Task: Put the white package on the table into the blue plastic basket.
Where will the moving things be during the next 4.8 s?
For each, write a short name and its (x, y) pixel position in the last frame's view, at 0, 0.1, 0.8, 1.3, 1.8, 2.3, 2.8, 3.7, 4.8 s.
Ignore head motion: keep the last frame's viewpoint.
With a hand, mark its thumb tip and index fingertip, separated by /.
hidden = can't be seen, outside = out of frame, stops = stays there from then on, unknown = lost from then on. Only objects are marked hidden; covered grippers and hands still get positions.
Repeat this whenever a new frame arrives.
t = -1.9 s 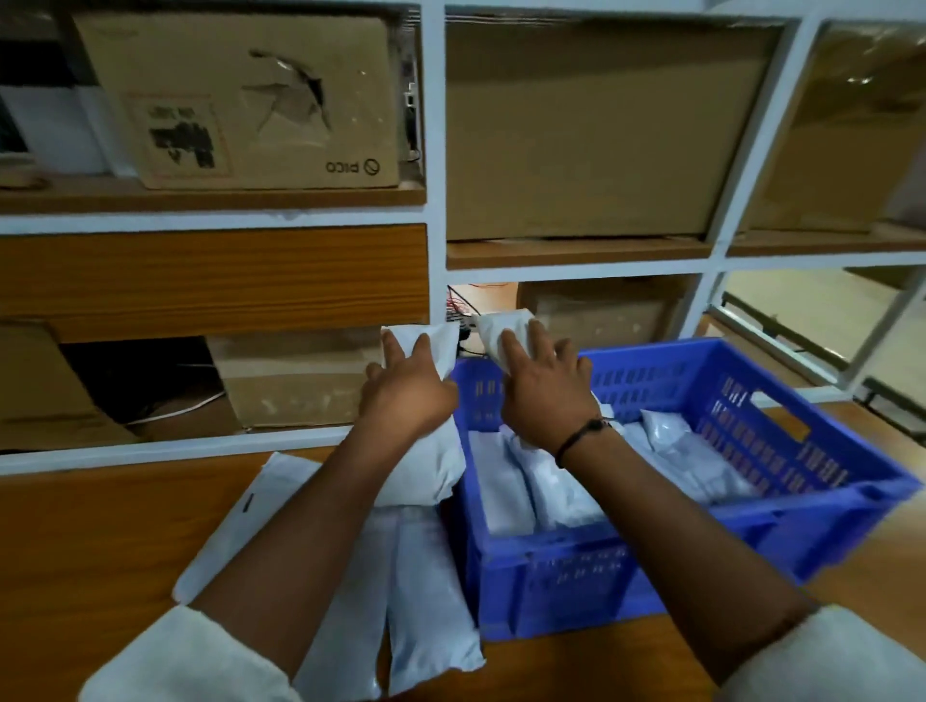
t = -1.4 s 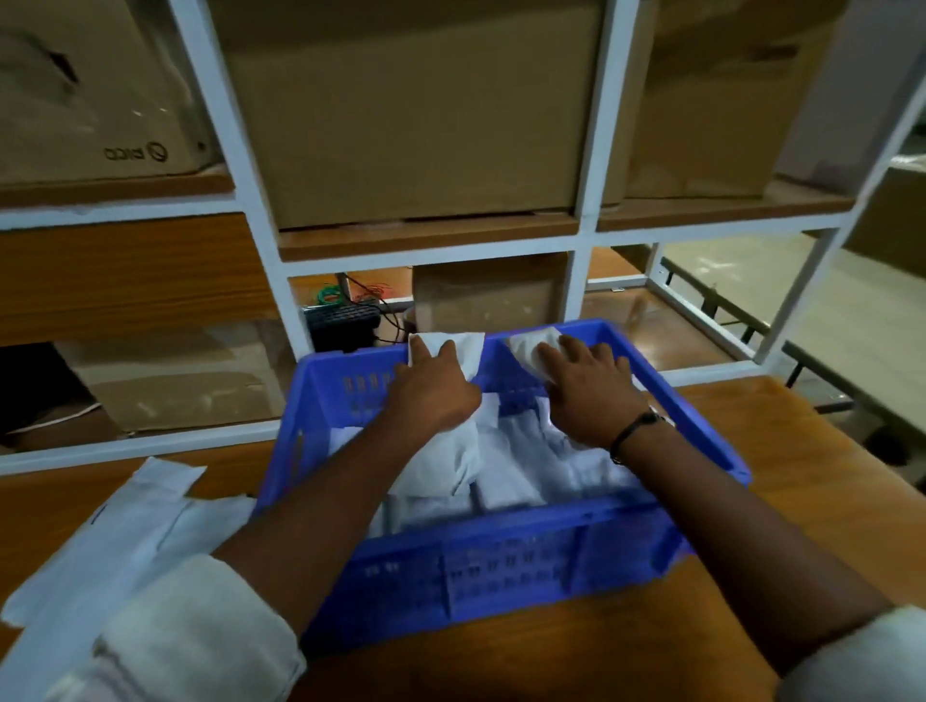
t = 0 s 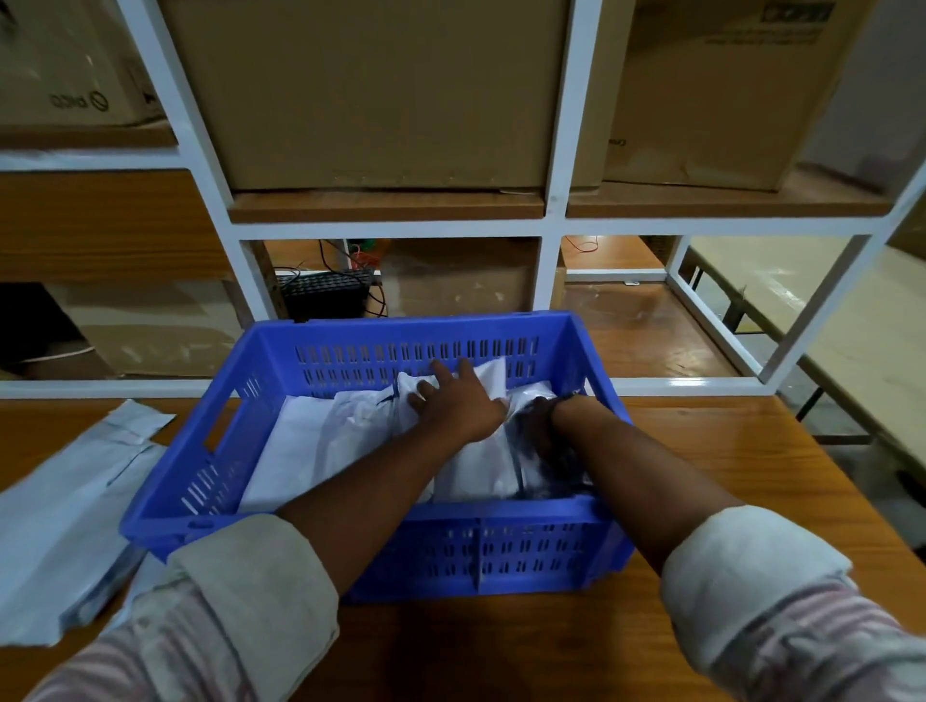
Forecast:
white package: (475, 434) (484, 442) (475, 443) (479, 445) (481, 445) (481, 441) (476, 445) (457, 440) (457, 440)
white package: (543, 441) (546, 441) (536, 440) (537, 438) (539, 436) (539, 435) (545, 435) (561, 433) (561, 433)
white package: (58, 543) (58, 543) (58, 543) (58, 543) (58, 543) (58, 543) (58, 543) hidden (75, 529)
left hand: (503, 401)/(461, 358) (493, 405)/(465, 351) (497, 488)/(485, 403) (490, 496)/(478, 405) (475, 493)/(453, 405) (482, 486)/(463, 389) (491, 466)/(463, 388) (189, 377)/(179, 329) (35, 536)/(65, 470)
right hand: (553, 443)/(546, 429) (551, 447)/(540, 436) (549, 449)/(543, 435) (544, 445)/(541, 437) (550, 446)/(535, 423) (543, 447)/(531, 419) (533, 465)/(525, 427) (218, 391)/(225, 304) (51, 557)/(106, 485)

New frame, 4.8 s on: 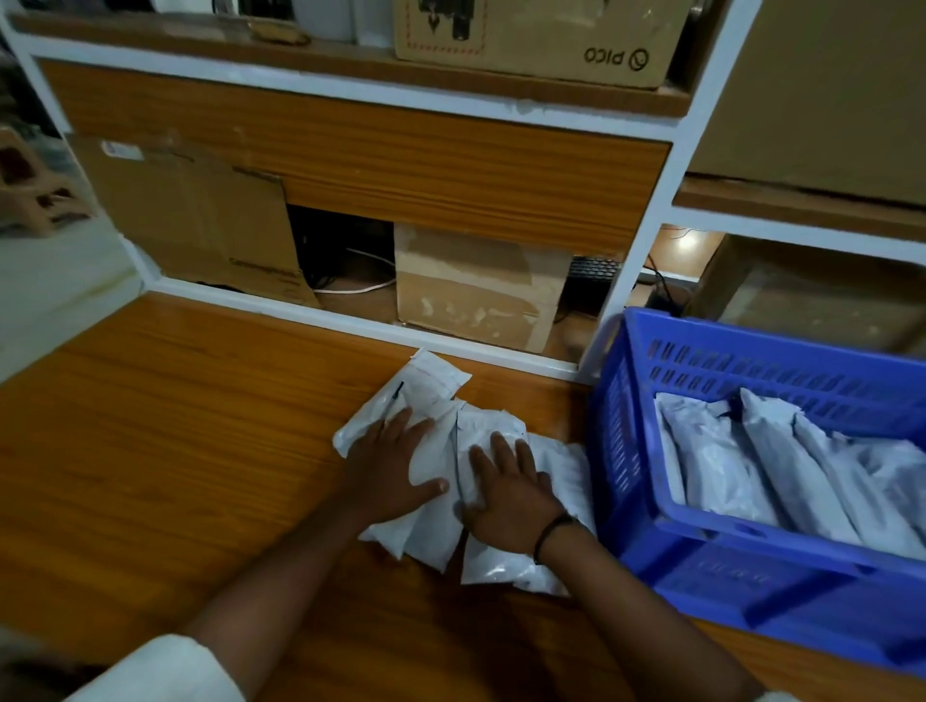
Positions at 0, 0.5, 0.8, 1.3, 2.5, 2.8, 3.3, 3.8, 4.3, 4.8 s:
white package: (412, 470) (409, 456) (404, 433) (496, 358) (696, 446) (677, 444) stops
white package: (492, 495) (488, 488) (497, 479) (613, 360) (788, 450) (750, 459) (735, 458) (734, 456) (730, 465) (730, 465)
left hand: (454, 481)/(429, 415) (436, 452)/(422, 402) (433, 424)/(416, 378) (524, 348)/(501, 294) (697, 485)/(683, 412) (665, 498)/(665, 418) (668, 493)/(663, 420) (671, 502)/(662, 422) (698, 358)/(703, 299) (508, 413)/(490, 363)
right hand: (454, 503)/(475, 440) (459, 492)/(477, 436) (472, 465)/(484, 416) (590, 347)/(602, 291) (756, 425)/(754, 406) (767, 504)/(732, 410) (728, 502)/(701, 418) (720, 511)/(703, 431) (717, 417)/(742, 333) (545, 387)/(567, 315)

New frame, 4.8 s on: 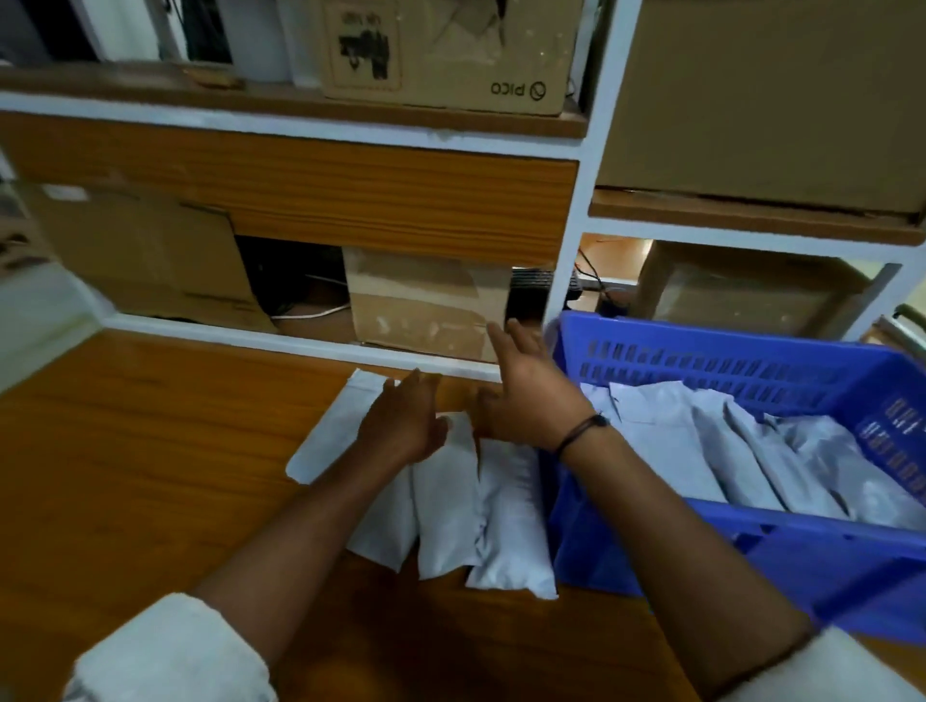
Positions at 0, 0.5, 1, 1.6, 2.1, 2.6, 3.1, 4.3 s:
white package: (388, 514) (382, 496) (361, 473) (363, 469) (364, 371) (496, 312) (712, 371) (794, 460)
white package: (447, 495) (435, 482) (446, 479) (449, 478) (465, 377) (601, 331) (802, 370) (828, 458)
left hand: (452, 418)/(435, 372) (395, 474)/(383, 447) (409, 477)/(391, 436) (392, 468)/(384, 423) (386, 371)/(377, 324) (505, 314)/(501, 262) (722, 373)/(706, 322) (840, 526)/(810, 443)
right hand: (477, 388)/(494, 320) (410, 480)/(433, 442) (408, 487)/(444, 434) (415, 490)/(436, 436) (425, 389)/(446, 329) (569, 335)/(591, 275) (795, 378)/(798, 332) (889, 476)/(868, 444)

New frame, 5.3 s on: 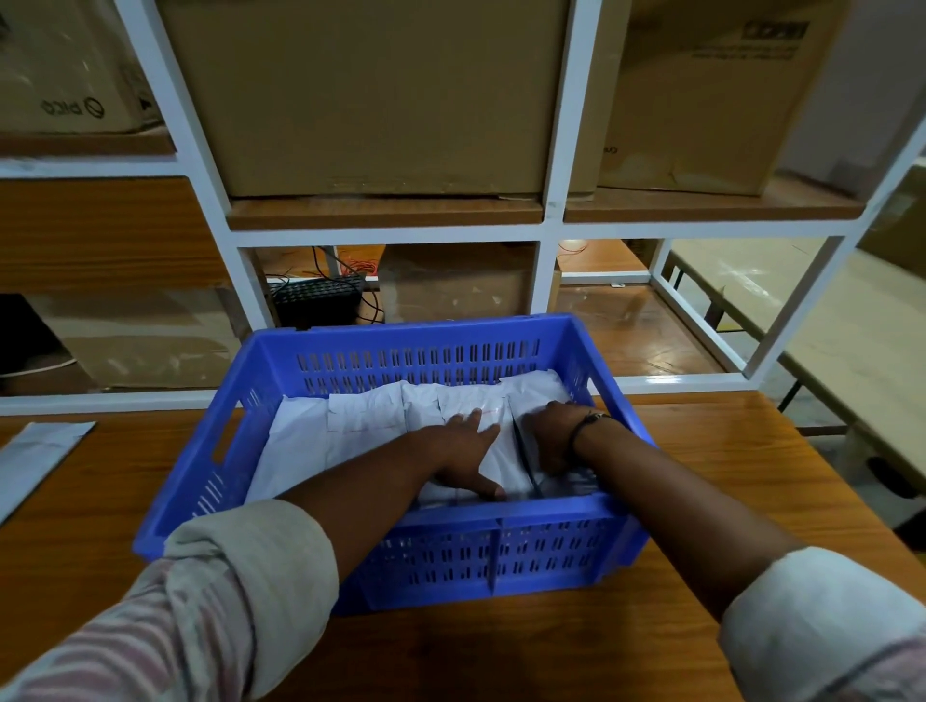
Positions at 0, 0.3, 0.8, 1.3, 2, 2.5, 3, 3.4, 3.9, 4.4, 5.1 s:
white package: (32, 463) (32, 463) (32, 463) (32, 463) (47, 499) (64, 521) (41, 492) (42, 402) (243, 359) (310, 444) (298, 437)
white package: (156, 553) (156, 553) (156, 553) (156, 553) (133, 543) (116, 536) (86, 514) (81, 407) (326, 390) (359, 446) (362, 447)
left hand: (501, 494)/(496, 417) (474, 446)/(464, 375) (253, 395)/(244, 332) (30, 444)/(22, 400) (53, 533)/(35, 478) (62, 527)/(40, 478) (10, 497)/(18, 438) outside (215, 368)/(214, 302) (306, 436)/(297, 394) (315, 515)/(328, 413)
right hand: (542, 469)/(537, 442) (494, 431)/(497, 355) (268, 372)/(297, 305) (28, 424)/(69, 355) (117, 535)/(161, 483) (100, 550)/(128, 488) (96, 513)/(105, 458) (94, 408)/(95, 339) (316, 387)/(329, 337) (337, 427)/(362, 397) (355, 471)/(351, 410)

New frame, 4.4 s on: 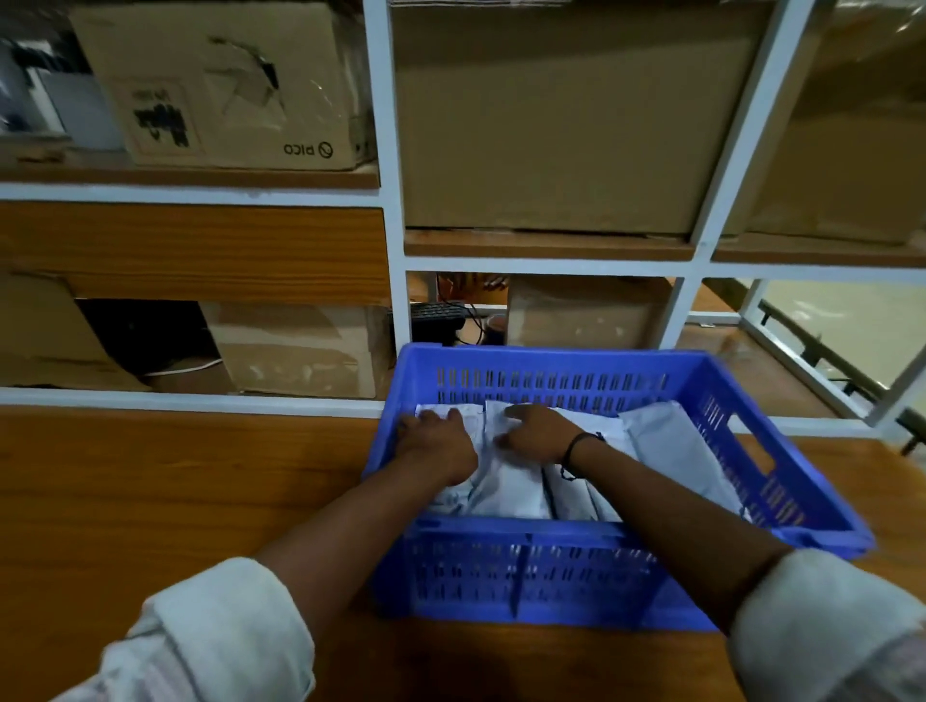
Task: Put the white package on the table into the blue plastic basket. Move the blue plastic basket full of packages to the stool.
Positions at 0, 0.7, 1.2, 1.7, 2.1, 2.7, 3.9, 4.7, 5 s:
blue plastic basket: (600, 489) (600, 489) (600, 489) (600, 489) (600, 489) (542, 484) (638, 671) outside outside
white package: (450, 456) (441, 449) (443, 454) (441, 455) (440, 457) outside stops
white package: (512, 460) (513, 461) (511, 463) (513, 462) outside stops
left hand: (464, 446)/(448, 407) (477, 523)/(473, 427) (469, 526)/(468, 434) (479, 521)/(466, 432) (510, 459)/(475, 403) (412, 420)/(407, 376) (474, 486)/(500, 446) outside outside
right hand: (497, 440)/(509, 414) (514, 484)/(498, 426) (510, 507)/(498, 429) (492, 505)/(493, 433) (519, 422)/(533, 384) (731, 423)/(741, 397) outside unknown

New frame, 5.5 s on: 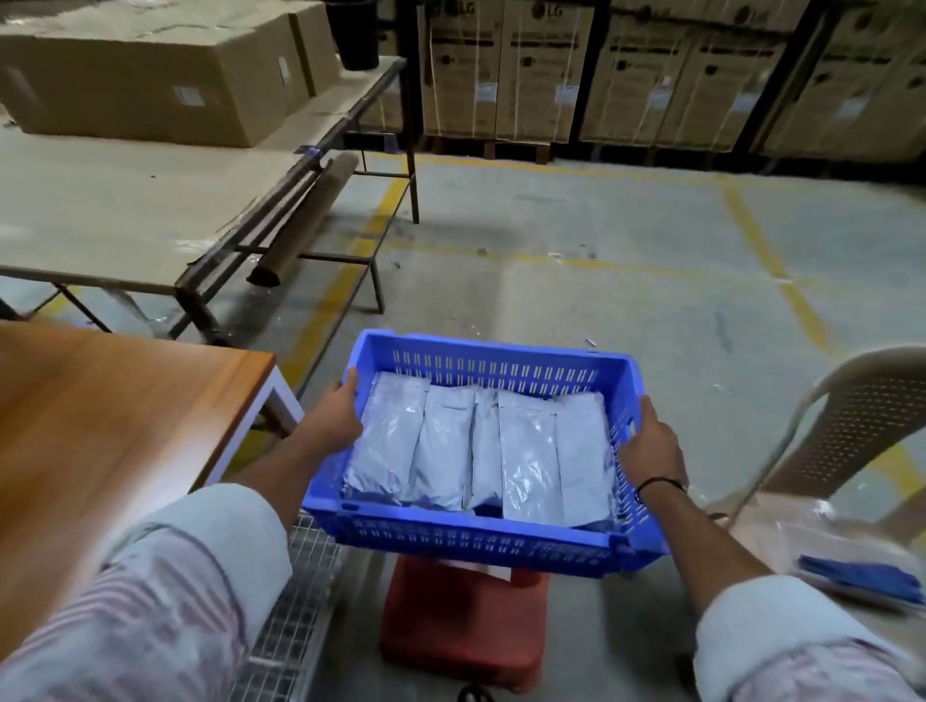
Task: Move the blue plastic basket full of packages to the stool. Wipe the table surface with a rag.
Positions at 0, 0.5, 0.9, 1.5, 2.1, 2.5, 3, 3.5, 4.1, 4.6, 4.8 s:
blue plastic basket: (485, 456) (503, 441) (501, 443) (504, 438) (502, 438) (517, 445) (517, 445) (517, 445) hidden hidden hidden
left hand: (356, 416)/(346, 363) (390, 404)/(383, 356) (389, 406)/(385, 365) (391, 409)/(393, 365) (379, 425)/(390, 381) (380, 451)/(378, 401) (222, 616)/(208, 524) unknown
right hand: (630, 437)/(648, 395) (634, 434)/(645, 399) (625, 446)/(636, 413) (622, 433)/(633, 398) (610, 460)/(634, 417) (558, 465)/(564, 411) (384, 541)/(381, 470) outside unknown

